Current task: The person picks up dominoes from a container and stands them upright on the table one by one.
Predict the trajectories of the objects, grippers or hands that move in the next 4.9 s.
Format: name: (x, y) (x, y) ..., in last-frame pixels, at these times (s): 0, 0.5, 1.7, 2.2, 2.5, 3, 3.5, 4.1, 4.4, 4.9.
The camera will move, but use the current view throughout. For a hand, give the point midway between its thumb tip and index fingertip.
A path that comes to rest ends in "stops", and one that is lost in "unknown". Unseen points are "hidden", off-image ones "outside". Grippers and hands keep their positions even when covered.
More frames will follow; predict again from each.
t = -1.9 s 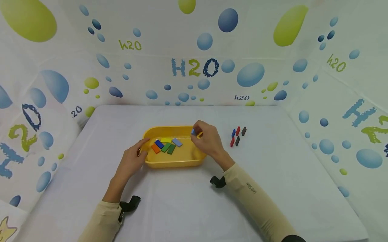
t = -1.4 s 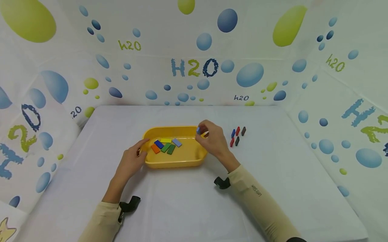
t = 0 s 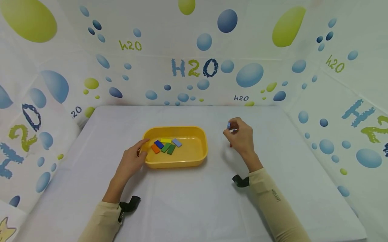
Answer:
light blue domino: (229, 126) (240, 127) (247, 132) (247, 134) (246, 136) (245, 137) stops
right hand: (223, 127) (234, 128) (241, 133) (242, 136) (241, 137) (241, 137) (241, 138) (244, 130) (235, 126) (216, 124)

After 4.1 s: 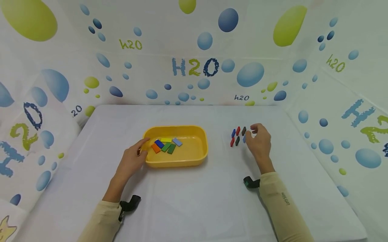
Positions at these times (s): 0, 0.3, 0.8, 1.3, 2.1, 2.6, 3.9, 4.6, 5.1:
right hand: (245, 130) (235, 125) (217, 124) (198, 127) (175, 134) (171, 137) (170, 142) stops

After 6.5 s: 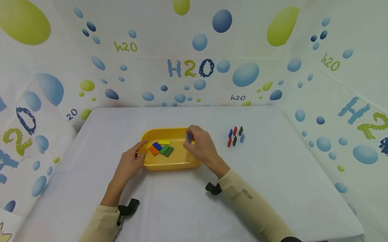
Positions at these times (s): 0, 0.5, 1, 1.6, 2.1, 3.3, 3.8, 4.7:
light blue domino: (189, 137) (194, 138) (201, 140) (213, 141) (220, 142) (231, 147) stops
right hand: (182, 138) (188, 137) (195, 140) (207, 142) (215, 141) (225, 147) stops

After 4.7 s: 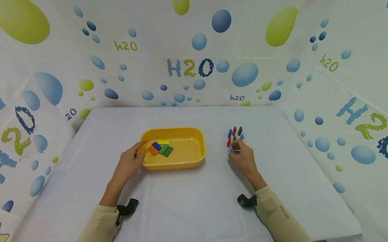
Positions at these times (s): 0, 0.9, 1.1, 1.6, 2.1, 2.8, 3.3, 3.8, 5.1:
right hand: (226, 149) (217, 144) (208, 142) (188, 140) (174, 142) (162, 149) (161, 153) (163, 157) (164, 152)

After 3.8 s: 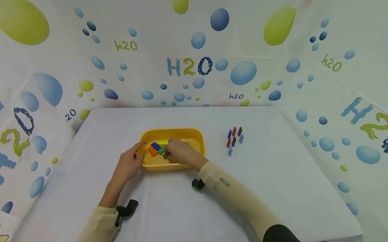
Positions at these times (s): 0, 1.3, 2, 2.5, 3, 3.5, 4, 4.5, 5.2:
dark green domino: (167, 155) (169, 150) (169, 147) (173, 143) (180, 138) (191, 136) (202, 135) (216, 134) (230, 137)
right hand: (162, 157) (163, 152) (163, 150) (166, 147) (173, 140) (184, 138) (195, 137) (210, 136) (225, 138)

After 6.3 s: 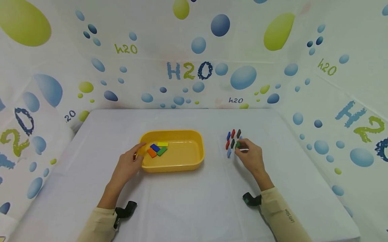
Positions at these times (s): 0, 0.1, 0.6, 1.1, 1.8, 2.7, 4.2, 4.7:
right hand: (232, 146) (232, 147) (231, 149) (231, 149) (231, 149) (206, 140) (157, 146) (152, 150)

